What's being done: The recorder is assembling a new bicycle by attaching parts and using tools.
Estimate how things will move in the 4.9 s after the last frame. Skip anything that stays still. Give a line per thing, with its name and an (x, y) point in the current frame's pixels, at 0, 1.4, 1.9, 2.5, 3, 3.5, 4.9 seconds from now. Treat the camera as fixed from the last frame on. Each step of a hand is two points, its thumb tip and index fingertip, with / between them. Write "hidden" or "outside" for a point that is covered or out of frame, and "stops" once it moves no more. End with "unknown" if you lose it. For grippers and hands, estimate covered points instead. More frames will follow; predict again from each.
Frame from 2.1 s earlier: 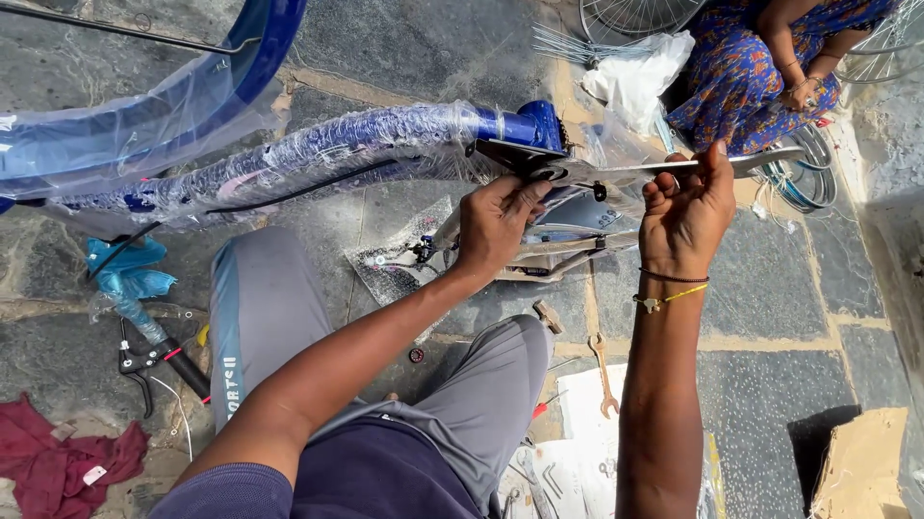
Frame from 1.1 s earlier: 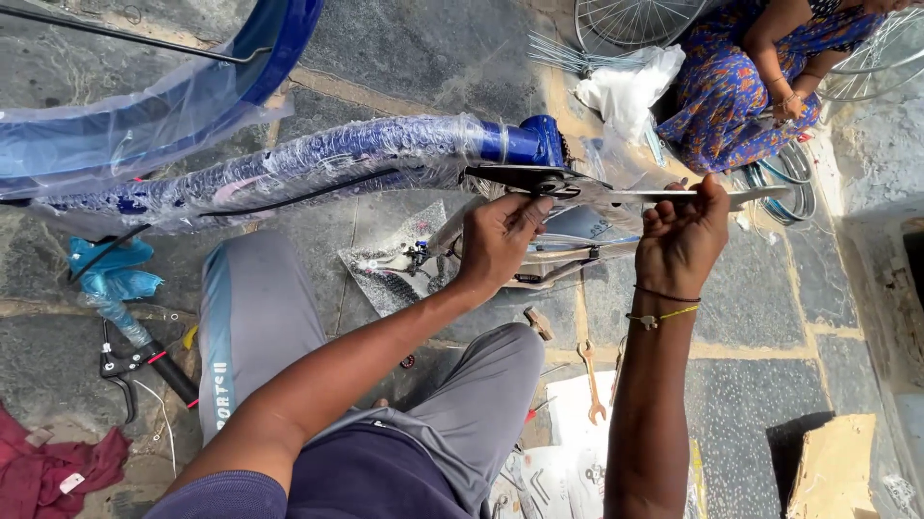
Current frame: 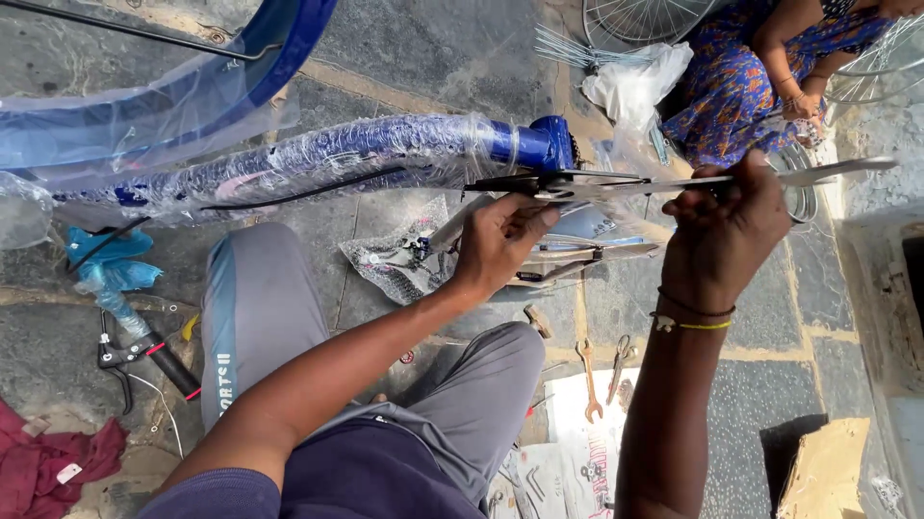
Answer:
large flat steel spanner: (715, 182) (676, 204) (727, 171) (697, 221) (661, 219) (418, 275) (524, 230)
black metal bracket plate: (527, 185) (549, 184) (546, 190) (557, 183) (553, 178) (547, 183) (543, 182)
left hand: (551, 219)/(547, 215) (558, 212)/(553, 212) (561, 227)/(557, 225) (538, 251)/(532, 247) (555, 206)/(555, 206) (538, 297)/(528, 290) (546, 202)/(539, 202)
right hand: (768, 154)/(740, 169) (727, 190)/(701, 199) (783, 131)/(747, 151) (764, 204)/(735, 216) (714, 208)/(693, 220) (345, 288)/(357, 274) (545, 246)/(541, 243)

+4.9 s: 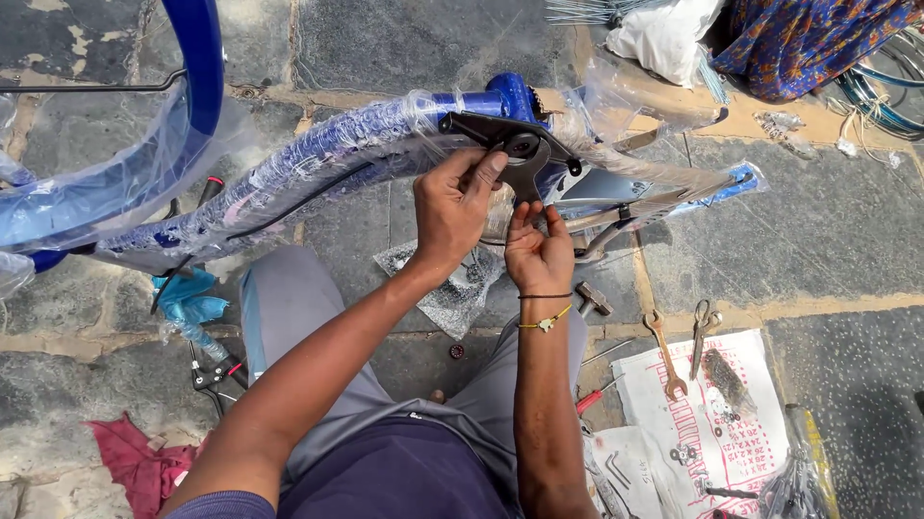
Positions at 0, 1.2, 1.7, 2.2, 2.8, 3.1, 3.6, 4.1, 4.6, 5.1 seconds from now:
large flat steel spanner: (531, 199) (606, 76) (405, 158) (586, 204) (510, 206) (541, 202) (446, 55) (662, 126) (628, 165) (667, 122)
left hand: (503, 158)/(503, 160) (430, 167)/(416, 138) (439, 248)/(426, 224) (506, 193)/(508, 193) (508, 162)/(508, 164) (515, 162)/(519, 167) (537, 205)/(536, 204) (528, 204)/(530, 190) (520, 167)/(526, 171) (522, 181)/(523, 180)
right hand: (557, 211)/(551, 209) (656, 5)/outside (389, 180)/(410, 171) (637, 208)/(618, 212) (525, 216)/(511, 216) (568, 207)/(556, 205) (468, 98)/(499, 81) (725, 78)/(686, 103) (682, 147)/(663, 162) (741, 68)/(709, 93)

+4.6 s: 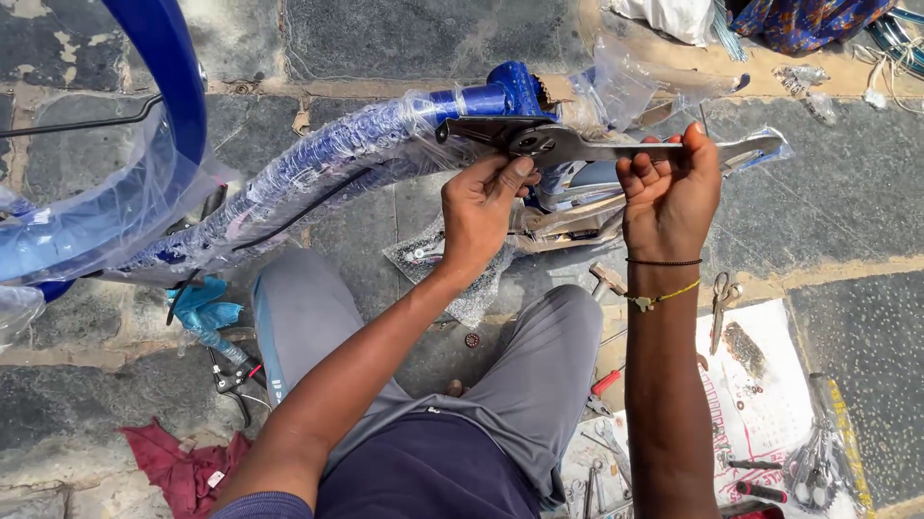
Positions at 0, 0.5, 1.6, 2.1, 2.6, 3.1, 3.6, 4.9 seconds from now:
large flat steel spanner: (642, 150) (689, 111) (652, 142) (649, 74) (636, 265) (497, 328) (494, 355) (495, 280)
left hand: (526, 162)/(534, 165) (530, 177)/(530, 173) (538, 163)/(542, 171) (545, 213)/(545, 215) (504, 225)/(547, 198) (493, 244)/(514, 245) (487, 183)/(472, 66) (594, 40)/(572, 17)
right hand: (703, 128)/(682, 145) (775, 48)/(736, 77) (714, 119)/(694, 135) (684, 15)/(694, 24) (649, 254)/(652, 250) (559, 344)/(481, 349) (499, 329)/(478, 351) (492, 287)/(490, 308)

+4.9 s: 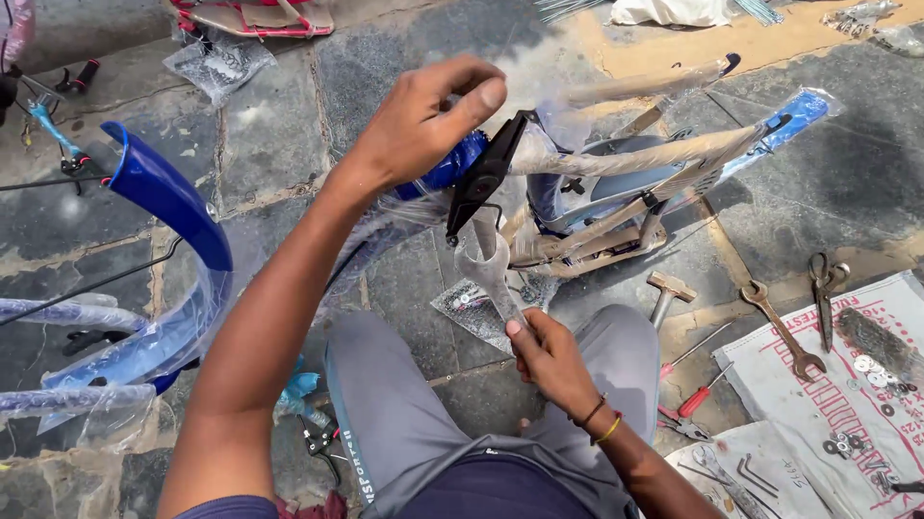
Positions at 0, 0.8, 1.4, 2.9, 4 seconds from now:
large flat steel spanner: (514, 314) (489, 252) (575, 193) hidden (416, 345)
blue plastic-wrapped bicycle frame: (430, 173) (432, 179) (446, 177) (433, 192) (505, 183)
left hand: (496, 97)/(493, 78) (497, 130)/(490, 127) (498, 127)/(488, 140) (501, 157)/(461, 150) (539, 153)/(493, 126)
right hand: (511, 322)/(516, 342) (498, 250)/(487, 275) (567, 211)/(600, 210) (641, 518)/outside (363, 349)/(360, 368)

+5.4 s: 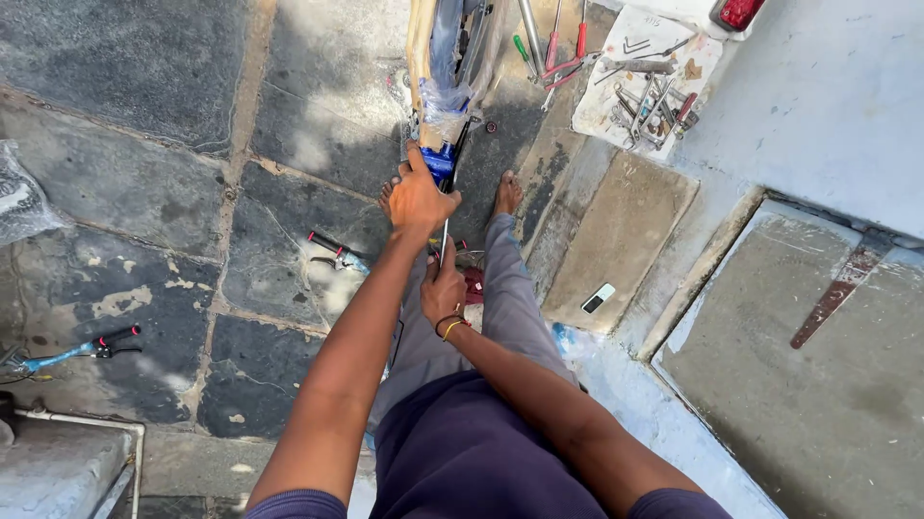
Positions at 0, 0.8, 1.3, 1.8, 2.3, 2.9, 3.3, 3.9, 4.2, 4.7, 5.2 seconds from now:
large flat steel spanner: (445, 242) (466, 240) (479, 239) hidden hidden (445, 216) (476, 236) (473, 215) (457, 218) (460, 218) (469, 221)
blue plastic-wrapped bicycle frame: (436, 161) (436, 165) (437, 161) (435, 163) (435, 165) (433, 165) (437, 159) (441, 159) (436, 150) (439, 155) (433, 141)
left hand: (455, 192)/(402, 135) (461, 193)/(411, 145) (456, 194)/(410, 144) (456, 182)/(409, 131) (455, 177)/(412, 137) (449, 185)/(406, 145) (462, 187)/(414, 133) (441, 176)/(432, 153) (455, 185)/(440, 157) (461, 184)/(439, 157) (463, 182)/(439, 153)
right hand: (430, 258)/(447, 236) (425, 218)/(433, 224) (475, 273)/(476, 277) (426, 229)/(430, 221) (419, 206)/(432, 200) (425, 163)/(430, 158) (474, 254)/(477, 266) (476, 249)/(466, 246) (452, 236)/(453, 237) (460, 241)/(468, 205) (452, 248)/(460, 252)

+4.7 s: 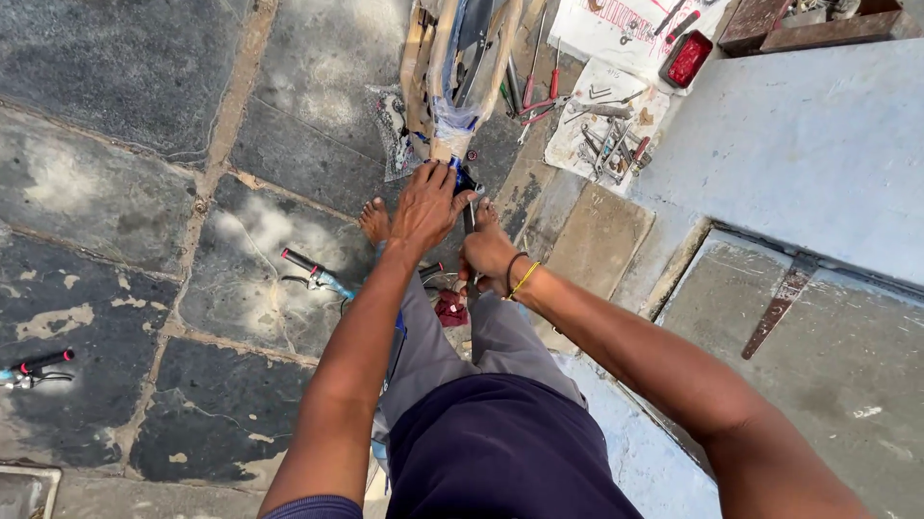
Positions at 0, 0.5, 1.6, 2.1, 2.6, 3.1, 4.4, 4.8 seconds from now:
large flat steel spanner: (469, 228) (472, 233) (454, 251) (441, 263) (431, 253) (422, 263) (425, 266) hidden
right hand: (470, 249)/(475, 216) (455, 259)/(463, 263) (438, 267)/(443, 271) (430, 273)/(431, 279) (422, 266)/(422, 285) (419, 265)/(419, 273) (422, 266)/(421, 277) (413, 267)/(414, 272)

